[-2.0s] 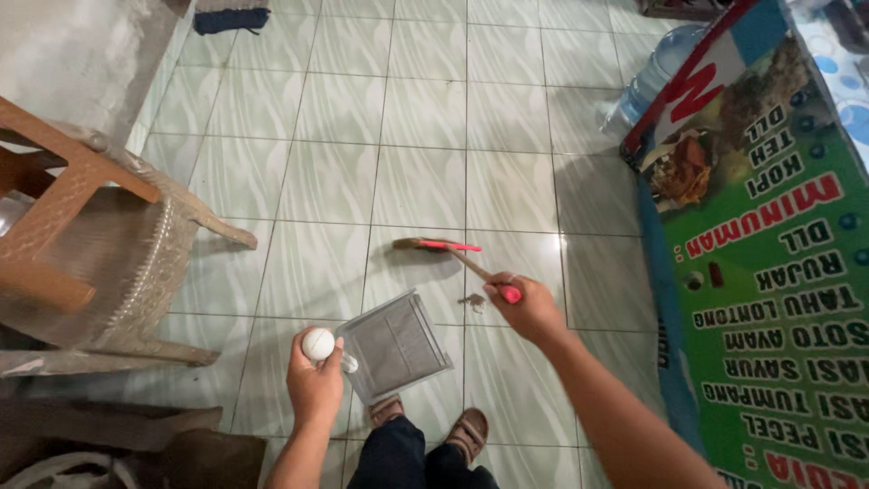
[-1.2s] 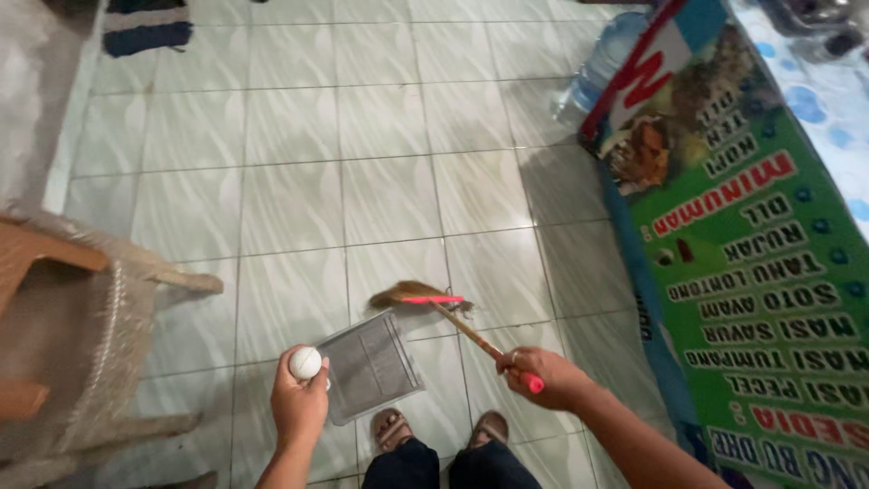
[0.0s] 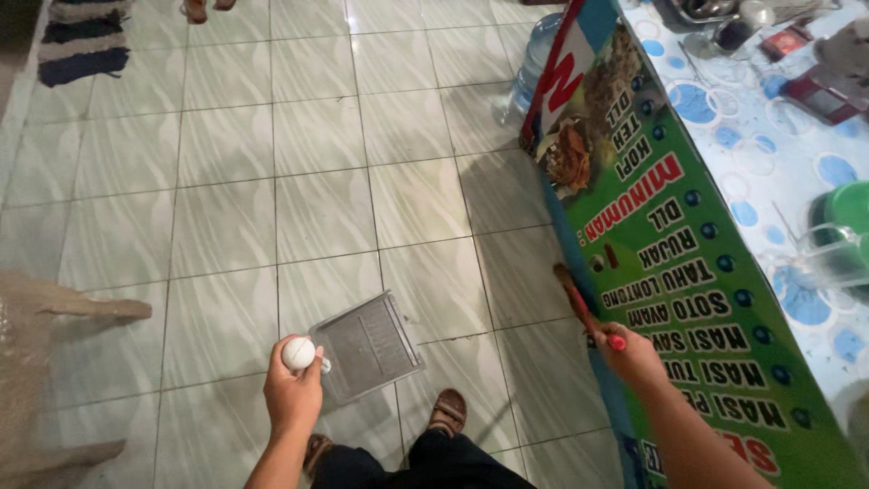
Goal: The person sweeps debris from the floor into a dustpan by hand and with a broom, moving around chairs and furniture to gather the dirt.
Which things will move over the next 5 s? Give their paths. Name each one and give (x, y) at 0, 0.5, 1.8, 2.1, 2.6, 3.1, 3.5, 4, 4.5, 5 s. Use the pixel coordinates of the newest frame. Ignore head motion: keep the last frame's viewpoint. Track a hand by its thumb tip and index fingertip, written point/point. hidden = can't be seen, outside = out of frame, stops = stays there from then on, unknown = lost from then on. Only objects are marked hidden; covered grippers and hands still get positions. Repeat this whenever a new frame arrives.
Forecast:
broom with red head and handle tip: (582, 310) (567, 310) (534, 304) (555, 303) (599, 320) (553, 298) (605, 305) (508, 325) (589, 304) (547, 317)
gray dustpan with long white handle: (361, 352) (383, 359) (396, 353) (401, 344) (397, 344) (392, 346) (388, 354) (386, 352) (384, 355) (383, 363)
left hand: (321, 349)/(302, 339) (345, 357)/(328, 345) (351, 344)/(332, 334) (348, 341)/(328, 330) (340, 338)/(321, 330) (338, 340)/(317, 332) (337, 348)/(316, 337) (337, 349)/(317, 339) (335, 353)/(316, 345) (338, 357)/(318, 348)
right hand: (597, 334)/(603, 327) (538, 345)/(537, 338) (533, 327)/(536, 322) (594, 287)/(596, 294) (572, 359)/(572, 353) (597, 277)/(596, 277) (591, 335)/(595, 327) (519, 324)/(524, 320) (594, 303)/(598, 298) (533, 348)/(535, 342)

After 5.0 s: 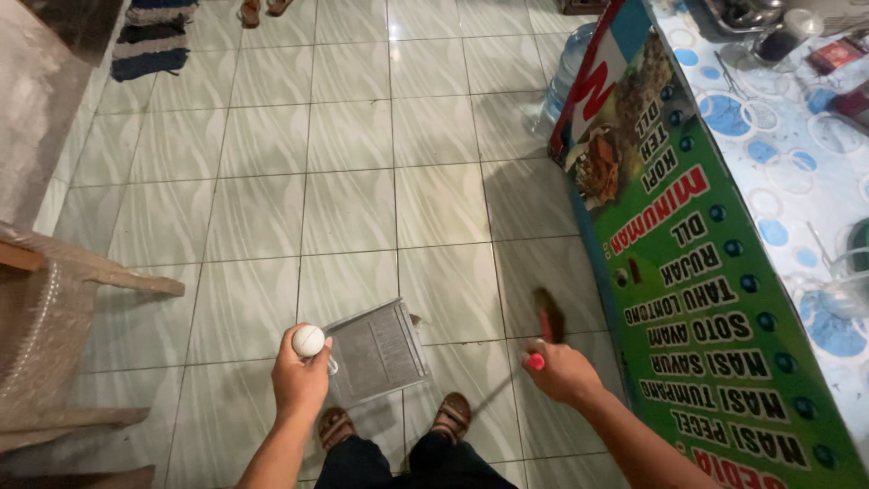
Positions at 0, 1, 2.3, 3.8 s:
broom with red head and handle tip: (547, 329) (497, 321) (400, 350) (372, 485)
gray dustpan with long white handle: (372, 353) (360, 383) (320, 415) outside
small clump of brown debris: (415, 321) (415, 321) (415, 321) (393, 428)
left hand: (329, 342)/(312, 330) (305, 368)/(285, 358) (265, 417)/(246, 404) outside
right hand: (528, 358)/(532, 353) (476, 352)/(484, 351) (432, 367)/(436, 359) outside

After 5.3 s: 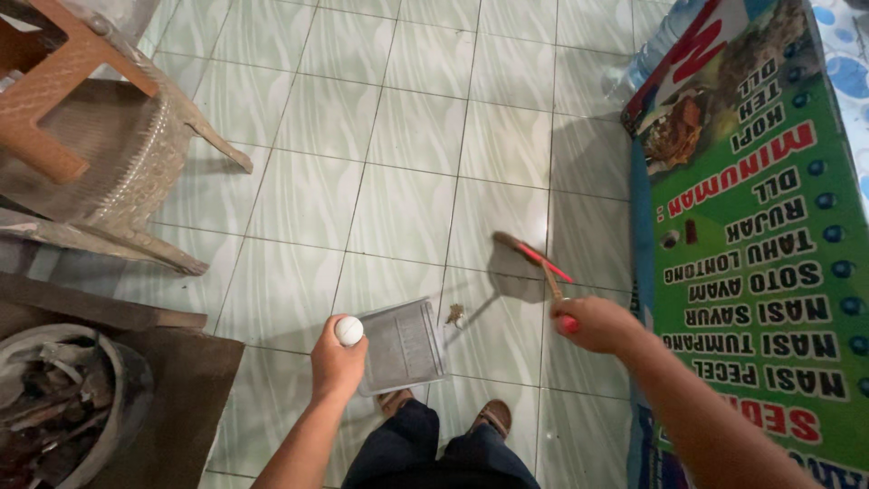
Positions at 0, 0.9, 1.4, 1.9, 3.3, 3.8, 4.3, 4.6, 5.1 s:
broom with red head and handle tip: (545, 269) (602, 303) (622, 331) (658, 327) (679, 361) (662, 340) (670, 346) (624, 340) (680, 335)
gray dustpan with long white handle: (396, 346) (431, 355) (468, 353) (489, 346) (514, 346) (506, 347) (499, 351) (495, 353) (486, 351)
left hand: (361, 335)/(349, 320) (391, 349)/(374, 330) (418, 344)/(400, 329) (436, 342)/(419, 326) (462, 338)/(446, 322) (463, 338)/(445, 319) (460, 340)/(445, 322) (457, 340)/(443, 322) (447, 340)/(430, 322)
right hand: (554, 326)/(556, 318) (631, 334)/(629, 323) (585, 379)/(579, 371) (695, 338)/(690, 332) (633, 403)/(630, 400) (693, 342)/(684, 336) (628, 379)/(624, 371) (634, 351)/(630, 351) (664, 367)/(661, 361)

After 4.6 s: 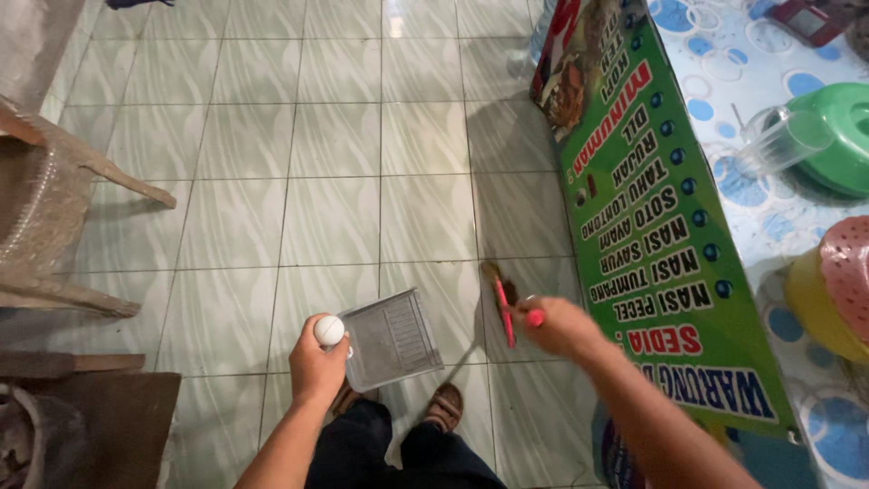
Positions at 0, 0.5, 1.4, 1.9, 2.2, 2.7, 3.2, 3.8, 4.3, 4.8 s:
broom with red head and handle tip: (508, 308) (582, 296) (579, 315) (525, 322) (530, 310) (532, 324) (411, 341) (400, 326) (335, 396) (317, 339)
gray dustpan with long white handle: (387, 340) (380, 339) (373, 337) (368, 341) (366, 340) (348, 360) (317, 376) (287, 399) (278, 417) (284, 422)
left hand: (346, 333)/(332, 319) (338, 335)/(320, 320) (332, 341)/(316, 326) (330, 345)/(314, 330) (328, 343)/(312, 328) (303, 369)/(288, 357) (275, 389)/(256, 377) (245, 409)/(229, 397) (242, 417)/(227, 405) (245, 428)/(229, 414)
right hand: (515, 317)/(518, 318) (570, 329)/(571, 324) (577, 318)/(583, 315) (523, 332)/(528, 332) (559, 291)/(562, 292) (489, 365)/(492, 364) (433, 353)/(438, 351) (393, 415)/(393, 405) (385, 463)/(385, 462) (371, 425)/(361, 418)

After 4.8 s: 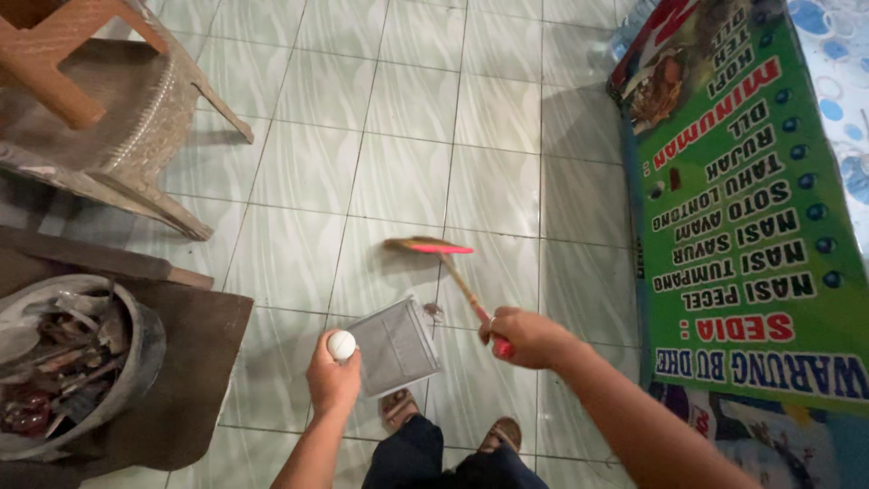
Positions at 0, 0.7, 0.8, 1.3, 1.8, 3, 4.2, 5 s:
broom with red head and handle tip: (448, 265) (531, 349) (563, 354) (701, 369) (684, 393) (694, 406) (709, 380) (624, 376)
gray dustpan with long white handle: (391, 348) (434, 376) (450, 379) (485, 387) (503, 394) (521, 393) (521, 394) (501, 403)
left hand: (355, 348)/(339, 333) (400, 363)/(383, 348) (415, 366)/(399, 348) (446, 375)/(429, 359) (460, 384)/(440, 365) (479, 385)/(462, 367) (476, 386)/(458, 367) (457, 392)/(438, 373)
right hand: (499, 351)/(487, 345) (626, 384)/(615, 378) (659, 374)/(650, 371) (737, 393)/(722, 382) (640, 428)/(640, 419) (723, 402)/(714, 402) (710, 388)/(706, 383) (638, 378)/(638, 378)

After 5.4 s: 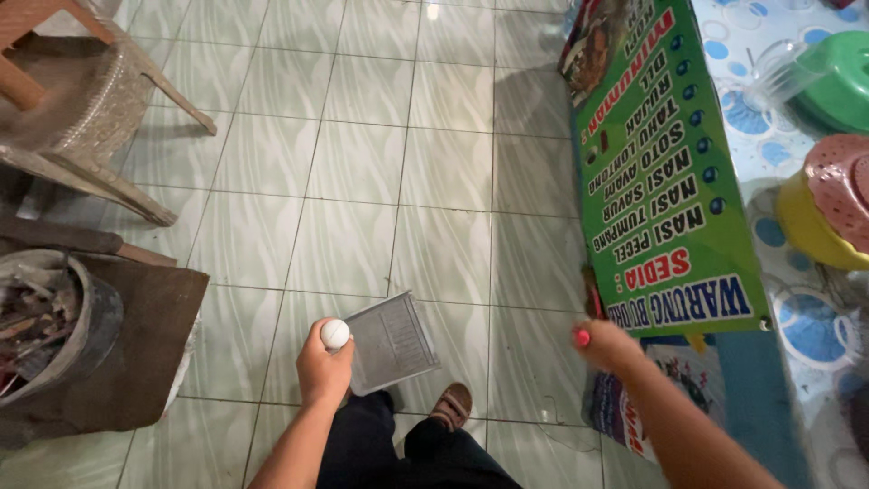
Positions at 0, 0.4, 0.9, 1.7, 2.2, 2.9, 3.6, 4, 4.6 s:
broom with red head and handle tip: (595, 303) (503, 297) (489, 286) (401, 310) (416, 292) (359, 322) (354, 287) (375, 323) (514, 300)
gray dustpan with long white handle: (386, 344) (377, 349) (347, 364) (309, 365) (289, 355) (282, 377) (282, 375) (298, 384) (360, 372)
small clump of brown debris: hidden (406, 298) (406, 298) (406, 298) (406, 298) (391, 302) (406, 316) stops
left hand: (350, 337)/(334, 321) (346, 341)/(328, 325) (311, 357)/(292, 346) (283, 365)/(267, 351) (263, 367)/(246, 354) (250, 383)/(235, 368) (252, 385)/(235, 371) (271, 390)/(256, 373) (322, 381)/(309, 363)
right hand: (574, 339)/(575, 337) (477, 334)/(483, 330) (520, 278)/(525, 280) (393, 341)/(398, 339) (443, 282)/(447, 282) (375, 351)/(380, 345) (384, 322)/(388, 319) (417, 357)/(424, 354) (588, 281)/(583, 286)

